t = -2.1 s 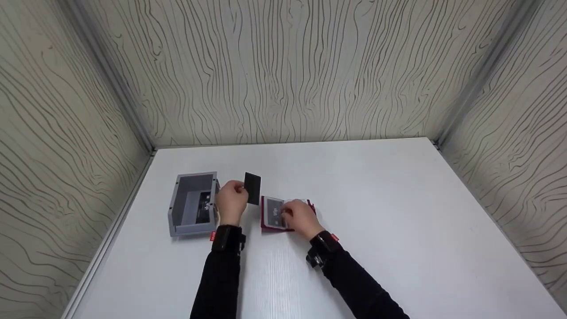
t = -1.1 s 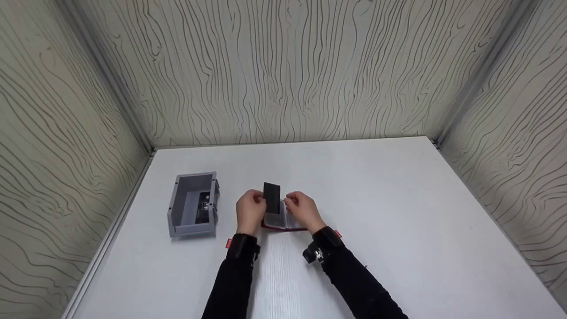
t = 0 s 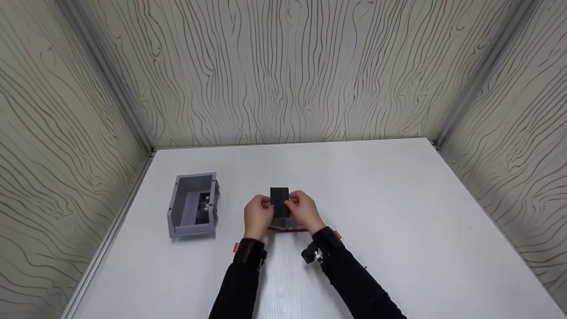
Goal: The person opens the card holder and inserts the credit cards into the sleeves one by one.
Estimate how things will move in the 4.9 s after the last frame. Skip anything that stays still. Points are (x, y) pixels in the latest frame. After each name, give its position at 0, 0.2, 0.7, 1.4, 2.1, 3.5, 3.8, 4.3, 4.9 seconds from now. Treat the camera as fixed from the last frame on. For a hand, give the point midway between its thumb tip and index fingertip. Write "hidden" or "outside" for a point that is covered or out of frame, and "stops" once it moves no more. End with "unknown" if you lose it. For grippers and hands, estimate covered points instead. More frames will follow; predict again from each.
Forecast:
plain black card: (279, 202) (280, 201) (284, 201) (292, 204) (290, 209) (287, 213) (285, 213) (280, 213) (274, 213)
left hand: (278, 210) (279, 210) (273, 210) (270, 216) stops
right hand: (294, 207) (295, 207) (300, 206) (306, 207) (304, 211) (301, 216) (299, 217) (296, 218) (291, 220)

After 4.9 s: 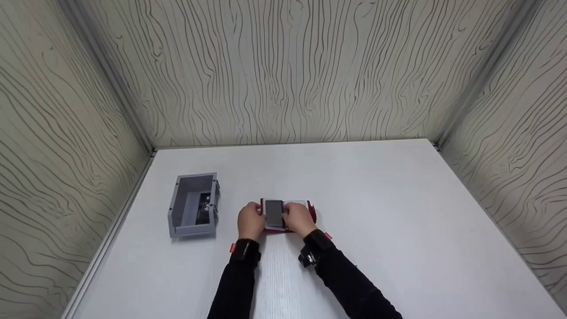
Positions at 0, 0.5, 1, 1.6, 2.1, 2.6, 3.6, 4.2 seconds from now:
left hand: (269, 219) (270, 219) (269, 219) (270, 219) (269, 219) (269, 219) (260, 209) (234, 196)
right hand: (291, 221) (290, 221) (293, 216) (308, 210) (315, 213) stops

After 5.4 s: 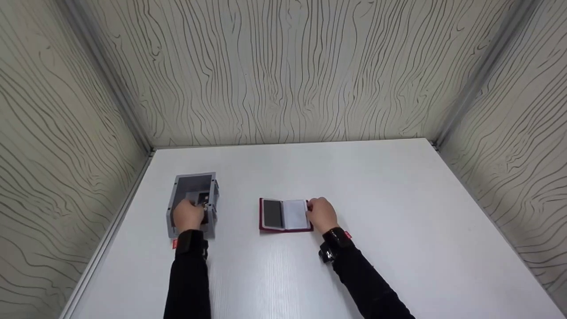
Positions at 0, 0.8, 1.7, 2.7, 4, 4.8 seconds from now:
black VIP card: (205, 204) (204, 203) (204, 203) (204, 198) (218, 177) (244, 191)
left hand: (204, 213) (207, 218) (206, 217) (204, 207) (218, 189) (243, 200)

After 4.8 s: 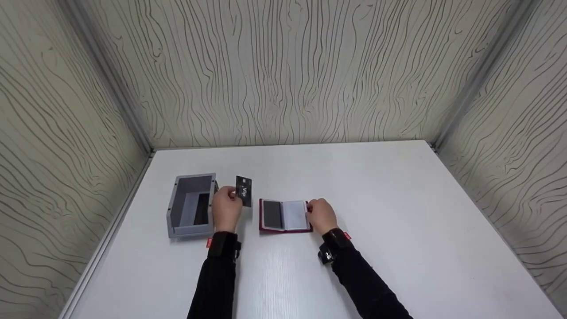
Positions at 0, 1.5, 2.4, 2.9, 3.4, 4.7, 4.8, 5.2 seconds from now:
black VIP card: (244, 191) (276, 211) (280, 214) (282, 214) (278, 214) (279, 213) (278, 210) (272, 200)
left hand: (242, 200) (275, 219) (280, 223) (281, 224) (278, 223) (277, 221) (276, 219) (270, 209)

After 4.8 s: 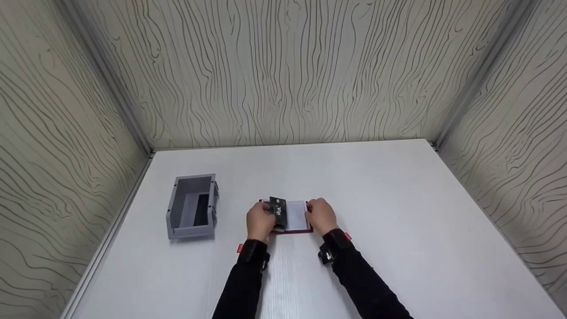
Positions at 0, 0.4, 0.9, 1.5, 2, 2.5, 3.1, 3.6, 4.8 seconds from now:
black VIP card: (278, 211) (272, 201) (249, 189) (204, 183) (193, 198) (201, 205) (204, 207) hidden (202, 211)
left hand: (276, 219) (269, 209) (246, 198) (202, 197) (191, 210) (200, 216) (200, 215) (204, 205) (261, 214)

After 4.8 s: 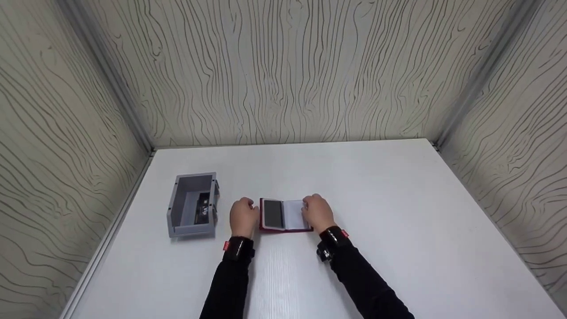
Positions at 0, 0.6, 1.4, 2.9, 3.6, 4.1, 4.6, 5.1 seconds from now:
left hand: (262, 213) (269, 221) (268, 222) (268, 219) (268, 215) (267, 214) (249, 196) (212, 195)
right hand: (311, 213) (311, 216) (309, 216) (290, 223) (290, 224) stops

